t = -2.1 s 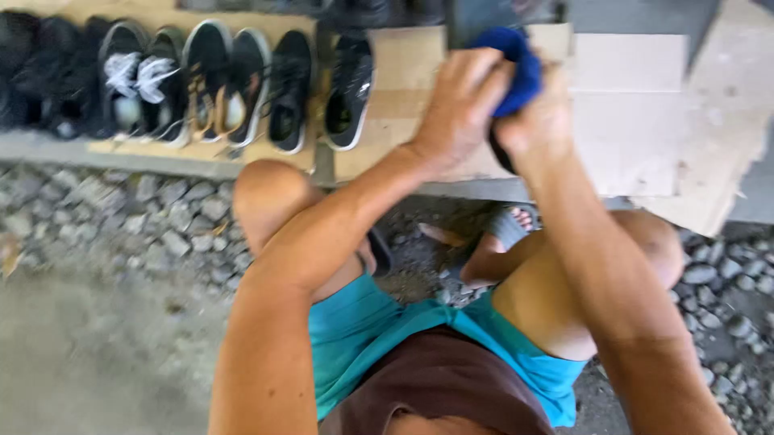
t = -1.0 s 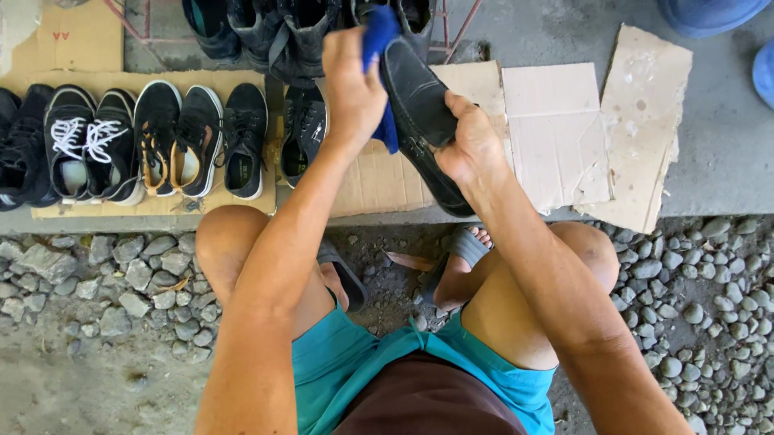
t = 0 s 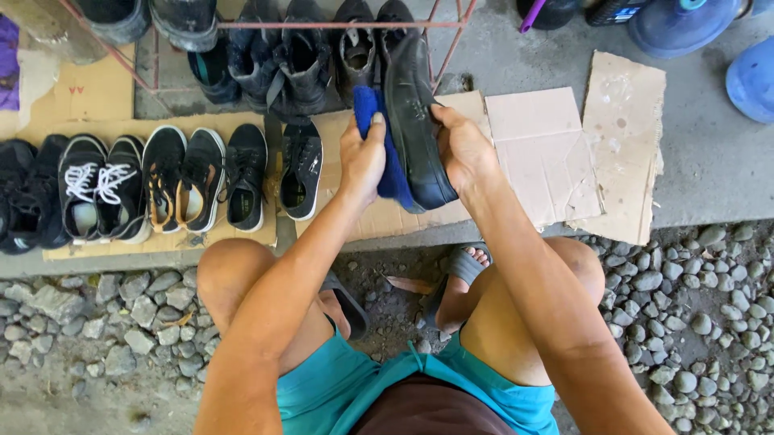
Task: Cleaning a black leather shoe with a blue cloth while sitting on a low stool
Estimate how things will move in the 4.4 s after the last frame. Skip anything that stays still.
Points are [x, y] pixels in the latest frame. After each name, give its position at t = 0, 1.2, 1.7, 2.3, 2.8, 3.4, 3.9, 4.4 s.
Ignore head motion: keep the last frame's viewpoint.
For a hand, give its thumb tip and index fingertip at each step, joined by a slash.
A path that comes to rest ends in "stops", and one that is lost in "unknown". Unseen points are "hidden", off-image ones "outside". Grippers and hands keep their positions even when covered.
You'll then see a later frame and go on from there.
black leather loafer: [414, 121] [411, 123] [402, 155] [414, 149] [437, 103] [427, 148] [413, 140] [397, 179]
blue cloth: [385, 151] [414, 144] [363, 115] [378, 159] [429, 173] [401, 144] [396, 152] [358, 121]
left hand: [381, 116]/[386, 117] [392, 173]/[410, 137] [362, 102]/[357, 79] [383, 137]/[388, 139] [407, 181]/[433, 157] [389, 149]/[399, 121] [387, 162]/[395, 131] [357, 101]/[357, 87]
right hand: [429, 103]/[418, 107] [422, 101]/[417, 131] [405, 127]/[398, 143] [403, 129]/[402, 129] [443, 106]/[423, 119] [418, 116]/[400, 125] [414, 131]/[411, 162] [400, 160]/[387, 176]

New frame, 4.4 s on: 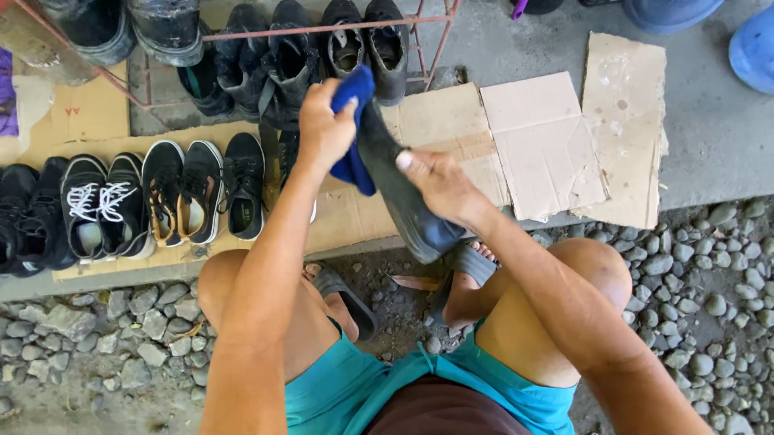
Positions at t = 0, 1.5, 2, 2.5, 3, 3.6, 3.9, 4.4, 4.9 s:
black leather loafer: [397, 179] [412, 226] [420, 197] [422, 200] [410, 190] hidden hidden hidden hidden
blue cloth: [354, 121] [395, 241] [402, 225] [386, 229] [412, 219] [434, 195] [407, 213] [421, 195] [443, 197]
left hand: [351, 101]/[350, 87] [391, 215]/[395, 210] [391, 241]/[398, 220] [383, 205]/[385, 194] [406, 240]/[413, 210] [424, 208]/[425, 187] [411, 195]/[404, 184] [407, 204]/[420, 188] [424, 204]/[441, 188]
right hand: [399, 160]/[387, 176] [431, 186]/[392, 201] [404, 196]/[403, 208] [400, 207]/[393, 214] [415, 194]/[407, 199] [419, 190]/[412, 198] [413, 188]/[407, 199] [417, 184]/[406, 191] [443, 185]/[430, 192]

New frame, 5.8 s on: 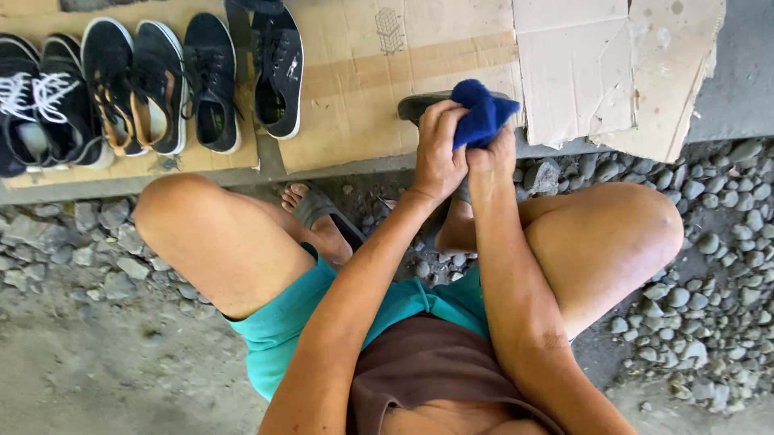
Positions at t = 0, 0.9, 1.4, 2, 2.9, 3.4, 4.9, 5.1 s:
black leather loafer: [423, 109] [429, 109] [477, 124] [431, 107] [475, 122] [488, 121] [464, 130] [463, 126]
blue cloth: [483, 112] [477, 106] [440, 102] [495, 103] [409, 102] [457, 96] [407, 128] [436, 137]
left hand: [467, 128]/[470, 112] [470, 133]/[474, 104] [436, 125]/[439, 101] [477, 127]/[495, 107] [408, 120]/[406, 103] [448, 117]/[450, 91] [409, 131]/[404, 128] [437, 152]/[432, 139]
right hand: [495, 95]/[479, 98] [495, 118]/[487, 111] [506, 121]/[500, 114] [476, 118]/[486, 100] [515, 121]/[518, 122] [519, 113]/[505, 107] [501, 124]/[492, 130] [491, 119]/[484, 122]

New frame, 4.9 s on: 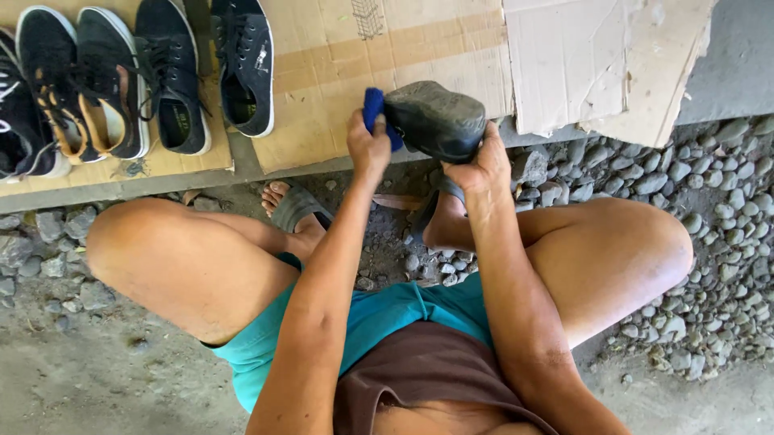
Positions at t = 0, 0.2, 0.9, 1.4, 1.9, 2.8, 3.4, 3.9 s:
black leather loafer: [435, 120] [434, 117] [440, 115] [427, 118] [400, 147] [375, 120] [371, 113] [377, 96]
blue cloth: [379, 115] [407, 128] [393, 104] [369, 115] [365, 147] [357, 159] [349, 152] [356, 108]
left hand: [380, 118]/[375, 115] [408, 144]/[402, 130] [396, 121]/[386, 107] [371, 119]/[369, 117] [372, 147]/[372, 149] [351, 153]/[352, 159] [346, 148]/[345, 153] [358, 124]/[356, 100]
right hand: [474, 114]/[464, 119] [463, 109]/[455, 112] [467, 98]/[456, 107] [465, 98]/[445, 111] [403, 136]/[406, 133] [379, 158]/[390, 147] [381, 103]/[380, 110] [387, 86]/[384, 99]

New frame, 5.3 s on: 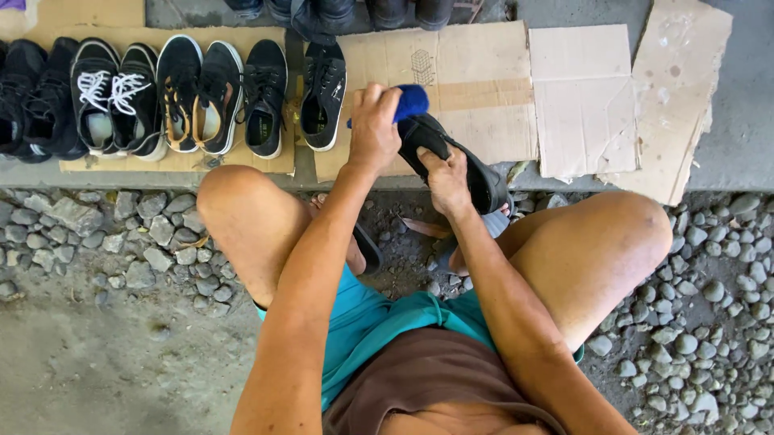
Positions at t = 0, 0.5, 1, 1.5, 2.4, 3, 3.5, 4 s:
black leather loafer: [445, 155] [441, 151] [420, 144] [396, 125] [397, 147] [397, 141] [405, 158] [400, 162]
blue cloth: [408, 103] [380, 106] [379, 92] [349, 75] [350, 90] [424, 141] [389, 102] [391, 108]
left hand: [388, 121]/[399, 94] [402, 120]/[382, 107] [394, 110]/[380, 94] [366, 95]/[353, 79] [368, 114]/[359, 91] [411, 158]/[421, 135] [377, 119]/[381, 98] [392, 112]/[383, 100]
right hand: [423, 149]/[420, 151] [425, 139]/[427, 134] [425, 136]/[435, 139] [398, 183]/[447, 105] [401, 197]/[435, 159] [418, 188]/[433, 155] [409, 198]/[428, 149] [404, 200]/[426, 151]

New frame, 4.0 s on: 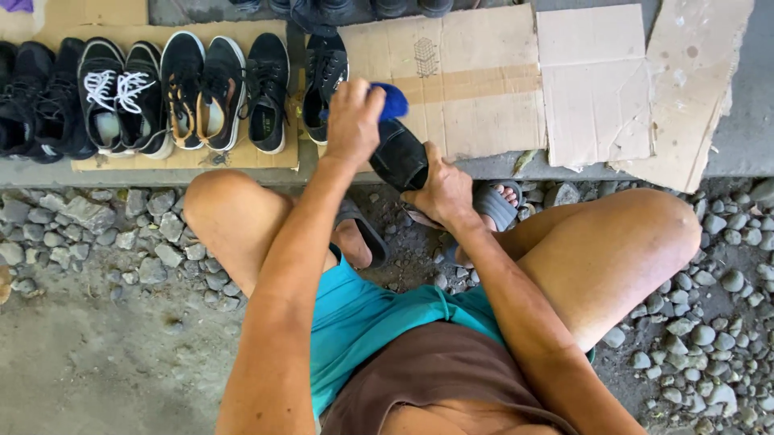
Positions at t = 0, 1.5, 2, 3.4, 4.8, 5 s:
black leather loafer: [399, 157] [403, 153] [404, 163] [421, 131] [394, 153] [407, 158]
blue cloth: [388, 101] [417, 138] [402, 114] [414, 156] [367, 78] [415, 112]
left hand: [390, 106]/[380, 94] [402, 142]/[415, 130] [383, 121]/[394, 107] [393, 167]/[409, 146] [349, 98]/[358, 67] [398, 107]/[403, 109]
right hand: [404, 196]/[426, 145] [399, 188]/[423, 167] [397, 197]/[418, 152] [412, 128]/[423, 137] [389, 186]/[418, 136] [399, 180]/[426, 126]

